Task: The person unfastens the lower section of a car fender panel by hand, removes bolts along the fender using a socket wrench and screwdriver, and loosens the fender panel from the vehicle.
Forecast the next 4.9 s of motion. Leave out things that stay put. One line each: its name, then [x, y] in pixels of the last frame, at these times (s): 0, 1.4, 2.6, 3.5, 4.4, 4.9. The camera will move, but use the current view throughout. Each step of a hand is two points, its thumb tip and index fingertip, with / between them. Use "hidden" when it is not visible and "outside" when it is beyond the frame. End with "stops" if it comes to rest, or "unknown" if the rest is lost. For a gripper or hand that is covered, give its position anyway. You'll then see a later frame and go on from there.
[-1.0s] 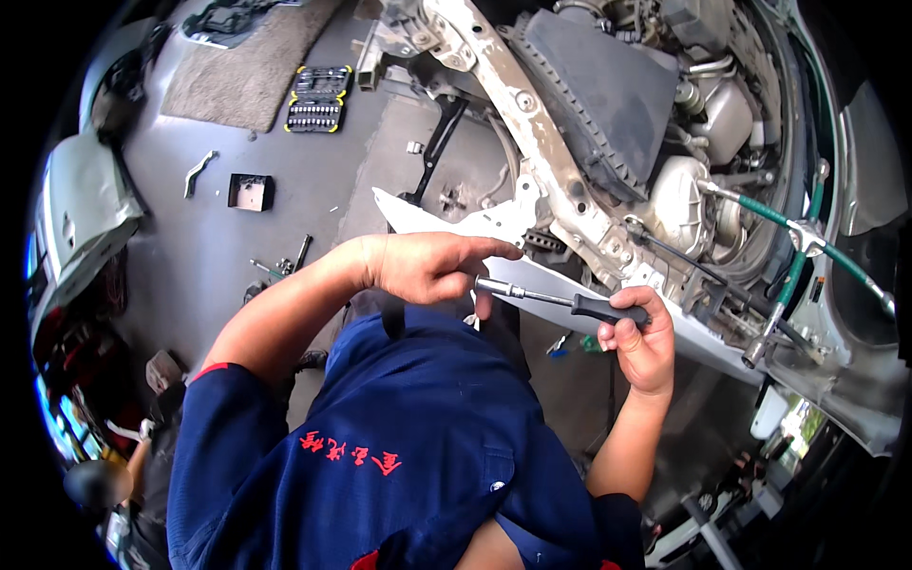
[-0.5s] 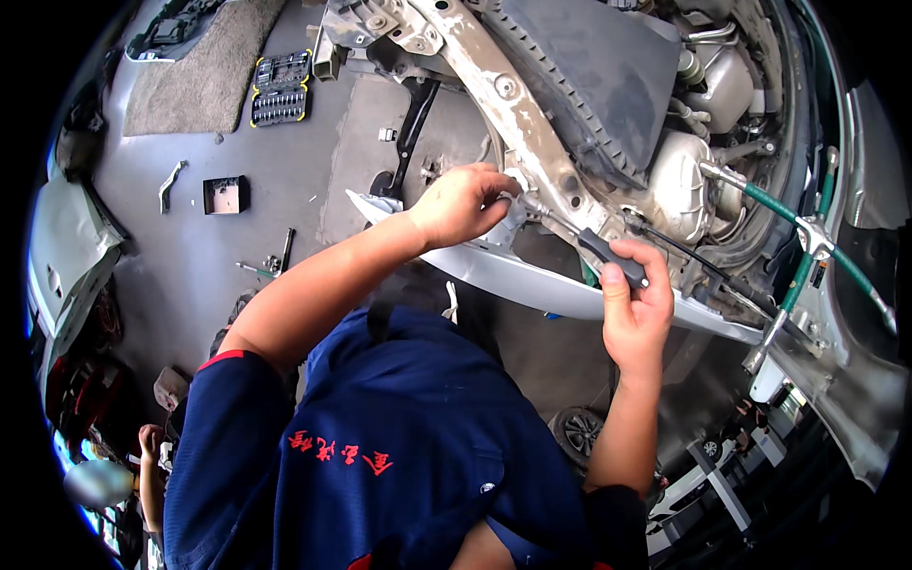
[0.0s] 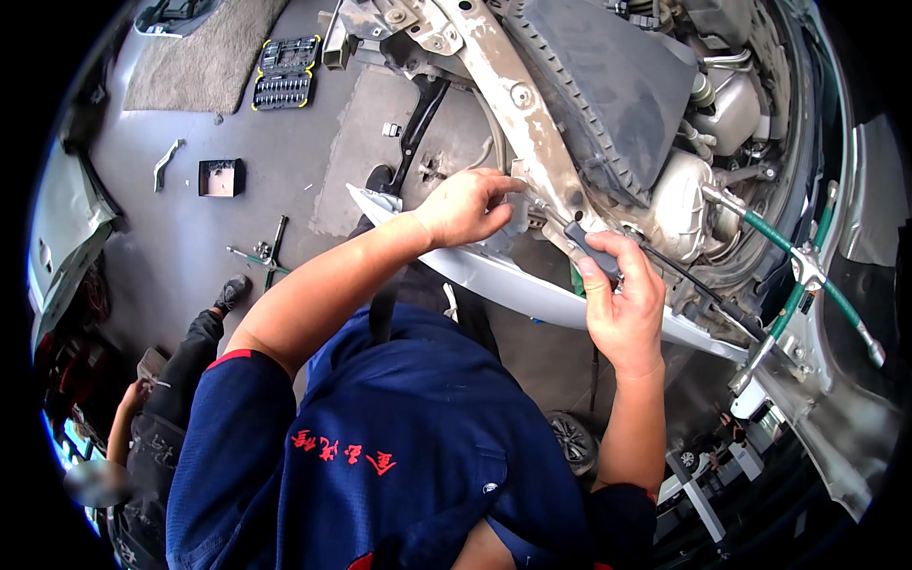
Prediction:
black-handled socket screwdriver: [573, 231] [566, 212] [544, 210] [547, 213] [555, 213] [560, 210]
left hand: [503, 209]/[523, 185] [537, 228]/[552, 212] [538, 227]/[548, 217] [542, 231]/[554, 220] stops
right hand: [586, 258]/[597, 240] [580, 239]/[587, 215] [566, 240]/[570, 207] [563, 238]/[569, 213] [568, 235]/[579, 206] [571, 234]/[579, 210]

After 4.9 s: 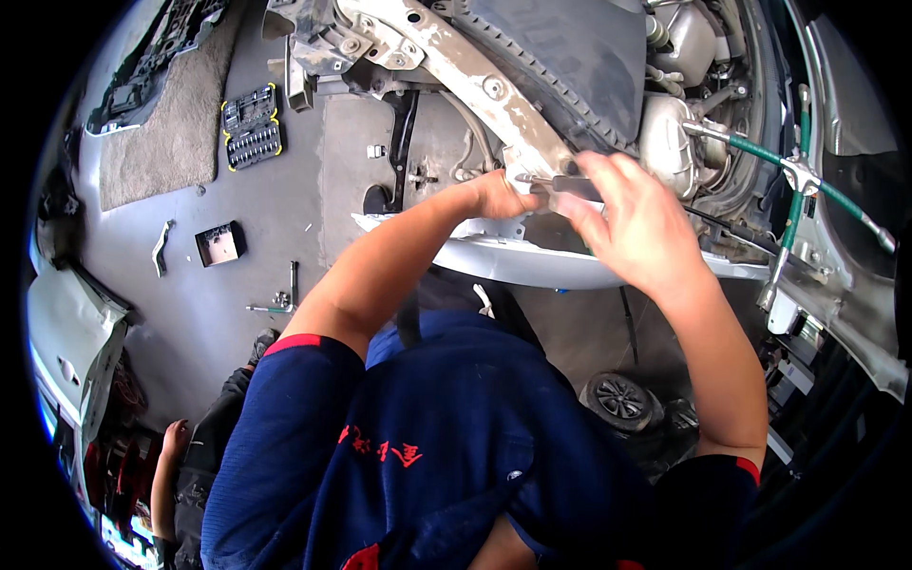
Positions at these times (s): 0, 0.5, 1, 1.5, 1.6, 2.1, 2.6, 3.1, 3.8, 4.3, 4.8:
black-handled socket screwdriver: [560, 184] [557, 196] [556, 202] [552, 188] [550, 191] [554, 184] [559, 189] [543, 191] [535, 178] [552, 190] [556, 194]
right hand: [577, 203]/[578, 179] [572, 205]/[571, 179] [576, 221]/[575, 200] [571, 213]/[584, 192] [565, 212]/[580, 193] [561, 211]/[575, 195] [573, 188]/[574, 189] [558, 214]/[560, 191] [561, 205]/[562, 174] [561, 208]/[566, 184] [560, 204]/[579, 209]

